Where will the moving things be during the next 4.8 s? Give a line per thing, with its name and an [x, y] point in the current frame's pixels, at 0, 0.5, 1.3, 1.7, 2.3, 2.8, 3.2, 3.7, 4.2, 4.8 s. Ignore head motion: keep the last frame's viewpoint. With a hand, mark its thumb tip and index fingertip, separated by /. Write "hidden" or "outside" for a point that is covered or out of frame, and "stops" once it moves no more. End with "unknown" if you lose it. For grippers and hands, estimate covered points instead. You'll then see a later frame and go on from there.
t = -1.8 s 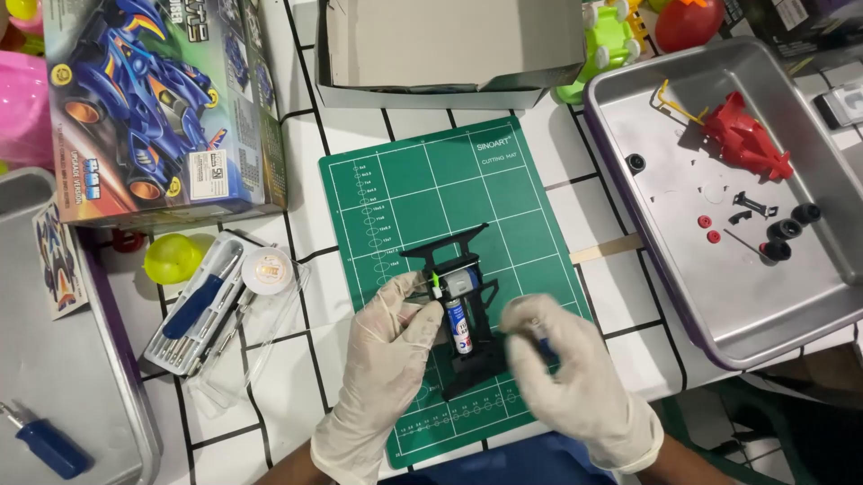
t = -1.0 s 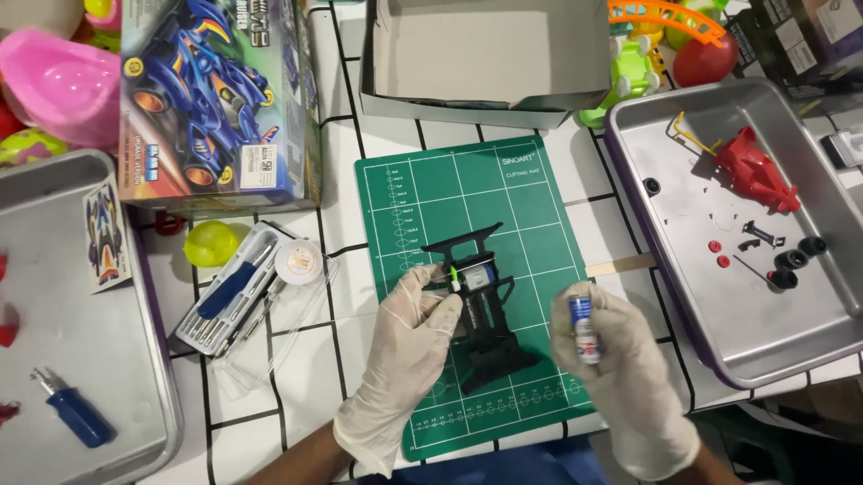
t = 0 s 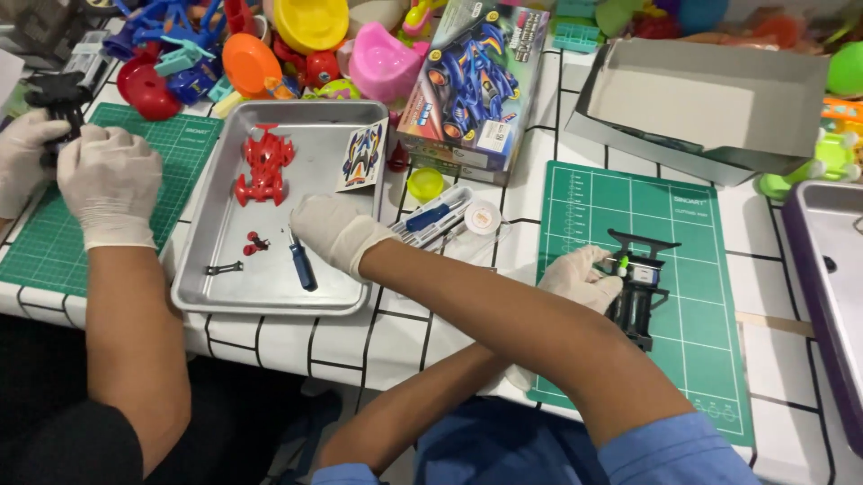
black toy car chassis: [636, 290] [634, 263] [633, 300] [632, 302] [633, 298] [631, 295] [625, 260] [670, 292] [610, 280] [654, 278]
blue and white AA battery: [361, 236] [333, 235] [333, 235] [333, 235] hidden hidden hidden hidden hidden hidden
black plastic battery clip: outside outside outside outside outside outside outside outside outside [791, 307]
left hand: [624, 284]/[609, 255] [618, 283]/[616, 258] [628, 252]/[636, 248] [623, 269]/[629, 268] [621, 277]/[628, 269] [637, 278]/[622, 263] [596, 252]/[568, 229] [653, 307]/[648, 286] [609, 300]/[605, 279] [651, 292]/[649, 264]
right hand: [313, 221]/[308, 228] [532, 289]/[517, 209] [647, 279]/[644, 271] [655, 290]/[650, 271] [673, 282]/[669, 275] [665, 282]/[663, 266] [672, 280]/[672, 256] [711, 260]/[704, 247] outside outside

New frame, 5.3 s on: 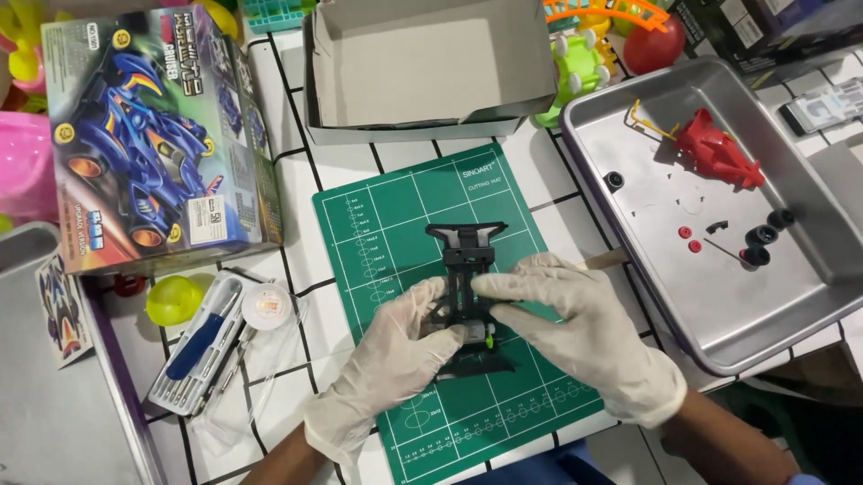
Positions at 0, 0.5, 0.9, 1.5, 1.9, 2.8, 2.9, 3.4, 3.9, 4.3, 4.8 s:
black toy car chassis: [468, 296] [462, 298] [457, 295] [462, 307] [466, 302] [468, 311] stops
black plastic battery clip: [468, 287] [449, 293] [452, 289] [462, 296] stops
left hand: [471, 330]/[471, 279] [461, 328]/[472, 290] [458, 322]/[463, 283] [444, 289]/[457, 295] [449, 297]/[450, 299] [459, 303]/[455, 306] [457, 304]/[460, 286] [470, 318]/[469, 292] [468, 319]/[466, 291] [460, 312]/[459, 286] [463, 312]/[460, 286]
right hand: [494, 313]/[484, 279] [456, 294]/[444, 279] [465, 294]/[457, 275] [494, 283]/[500, 264] [486, 305]/[482, 271] [495, 302]/[480, 287] [494, 303]/[478, 290] [492, 307]/[482, 290] [493, 310]/[485, 287] [490, 312]/[484, 286] [487, 306]/[493, 289]

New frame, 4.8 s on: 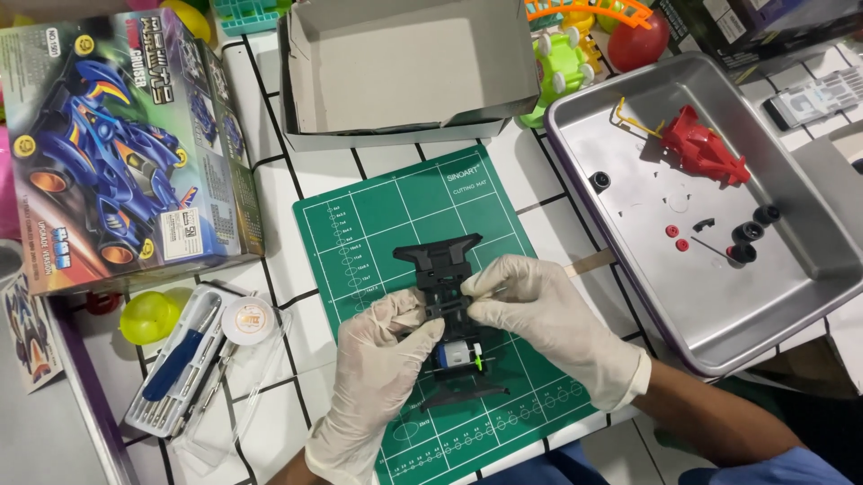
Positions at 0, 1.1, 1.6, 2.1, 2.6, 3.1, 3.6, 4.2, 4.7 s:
black toy car chassis: [450, 319] [454, 319] [463, 316] [431, 309] [450, 300] [455, 299] [445, 331] [432, 348] [439, 352]
black plastic battery clip: [449, 309] [449, 310] [452, 314] [417, 299] [422, 290] [427, 291] [441, 321] [430, 331] [445, 334]
thin metal axle: [709, 247] [709, 247] [709, 247] [709, 247] [709, 247] [710, 240] [671, 295] [565, 299] [476, 302]
left hand: [446, 320]/[443, 293] [432, 311]/[434, 285] [437, 315]/[442, 293] [410, 301]/[396, 282] [408, 293]/[419, 263] [418, 292]/[424, 260] [434, 312]/[434, 284] [426, 323]/[429, 288] [438, 330]/[438, 291]
right hand: [471, 313]/[477, 296] [467, 317]/[453, 301] [473, 319]/[450, 283] [557, 316]/[533, 287] [757, 255]/[749, 223] [725, 252]/[711, 242] [695, 310]/[699, 286] [487, 311]/[490, 286] [486, 324]/[482, 291]

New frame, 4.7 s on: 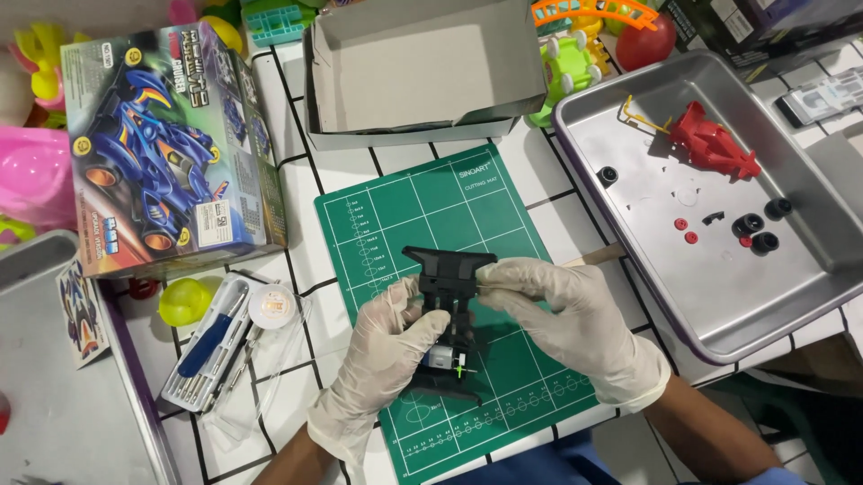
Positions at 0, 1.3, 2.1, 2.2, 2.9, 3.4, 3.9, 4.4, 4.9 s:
black toy car chassis: [446, 323] [456, 242] [443, 298] stops
thin metal axle: [483, 284] [737, 251] [706, 242] [707, 244] [531, 366] [512, 362] [502, 360] [493, 358] [486, 357]
black toy wheel: [607, 175] [607, 175] hidden hidden [513, 329] [495, 342] [502, 365] [495, 367] [484, 342]
left hand: [448, 313]/[448, 278] [509, 278]/[466, 278] [597, 153]/[614, 159] [598, 156]/[610, 161] [494, 329]/[527, 308] [478, 346]/[514, 327] [482, 365]/[522, 351] [480, 371]/[513, 351] [476, 352]/[486, 313]
right hand: [493, 306]/[488, 274] [754, 272]/[764, 257] [722, 256]/[702, 251] [724, 257]/[704, 266] [557, 392]/[543, 368] [535, 384]/[516, 364] [543, 400]/[521, 380] [532, 398]/[516, 371] [506, 391]/[498, 360]

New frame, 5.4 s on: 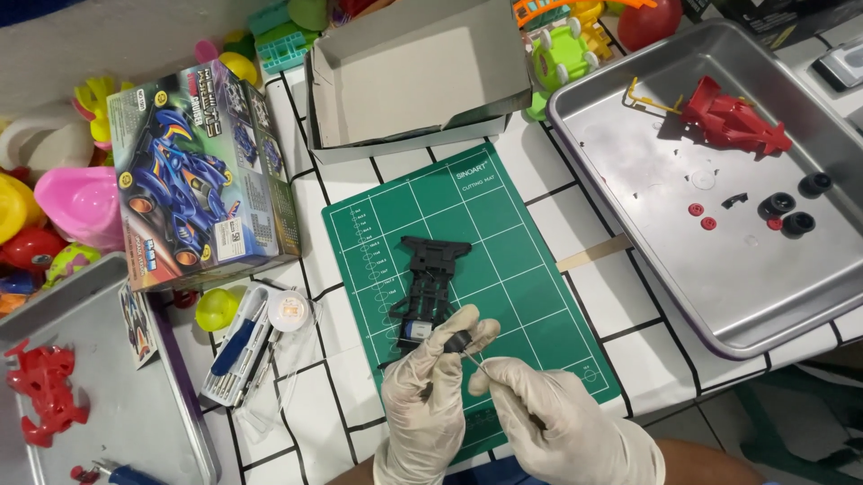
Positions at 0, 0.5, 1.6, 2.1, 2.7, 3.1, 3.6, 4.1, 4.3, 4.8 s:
black toy car chassis: [426, 296] [426, 296] [426, 296] [418, 306] [487, 278] [484, 278] [482, 280] [457, 298] [448, 310] [446, 310]
thin metal axle: [473, 358] [476, 369] [421, 382] [382, 280] [425, 294] [421, 300] [423, 300] [414, 307] [403, 320] hidden
black toy wheel: [457, 342] [455, 360] [378, 356] [348, 286] [402, 317] [399, 326] [399, 330] [400, 329] [396, 332] [401, 321]
left hand: [456, 356]/[467, 317] [442, 359]/[448, 324] [390, 372]/[339, 357] [355, 296]/[349, 271] [413, 324]/[394, 293] [410, 325]/[388, 307] [412, 328]/[387, 317] [411, 325]/[388, 309] [418, 329]/[367, 320] [419, 327]/[424, 301]
right hand: [496, 391]/[479, 387] [504, 386]/[499, 404] [482, 397]/[431, 354] [429, 375]/[409, 327] [496, 335]/[525, 276] [506, 323]/[519, 281] [512, 328]/[515, 286] [488, 345]/[489, 302] [479, 357]/[482, 313] [476, 347]/[480, 316]

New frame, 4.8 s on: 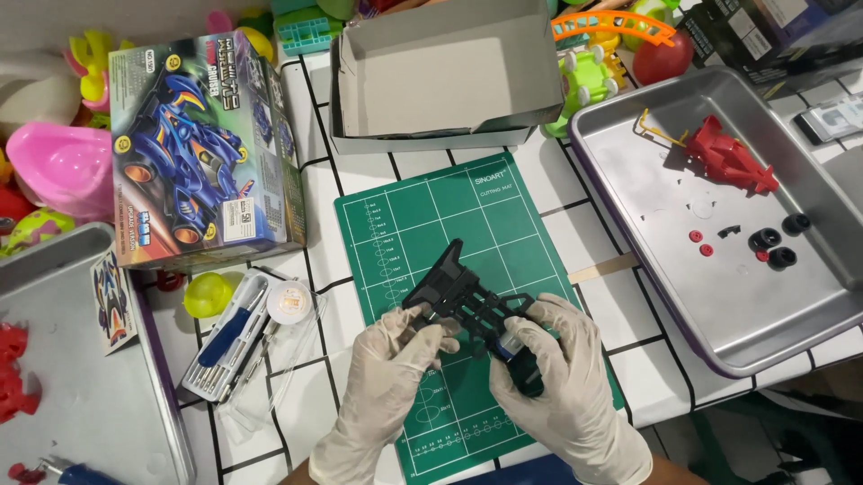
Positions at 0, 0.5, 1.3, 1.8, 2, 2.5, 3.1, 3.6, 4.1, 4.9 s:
black toy car chassis: [477, 313] [468, 309] [476, 315] [493, 311] [497, 308] [495, 314] [500, 315] [476, 321] [472, 326] [469, 326]
black toy wheel: [421, 321] hidden hidden [430, 309] [429, 308] [435, 308] [441, 312] [441, 298] [443, 301] [437, 307]
left hand: [443, 328]/[444, 303] [426, 299]/[429, 299] [436, 305]/[439, 299] [439, 320]/[429, 301] [439, 323]/[425, 291] [441, 319]/[434, 294] [448, 326]/[434, 294] [440, 303]/[454, 288] [431, 311]/[450, 299] [433, 318]/[440, 305]
right hand: [500, 352]/[514, 321] [538, 318]/[550, 276] [498, 344]/[492, 292] [519, 330]/[507, 307] [516, 333]/[502, 313] [524, 316]/[509, 314] [528, 324]/[514, 319] [510, 349]/[526, 320] [510, 342]/[511, 313] [509, 335]/[510, 314]

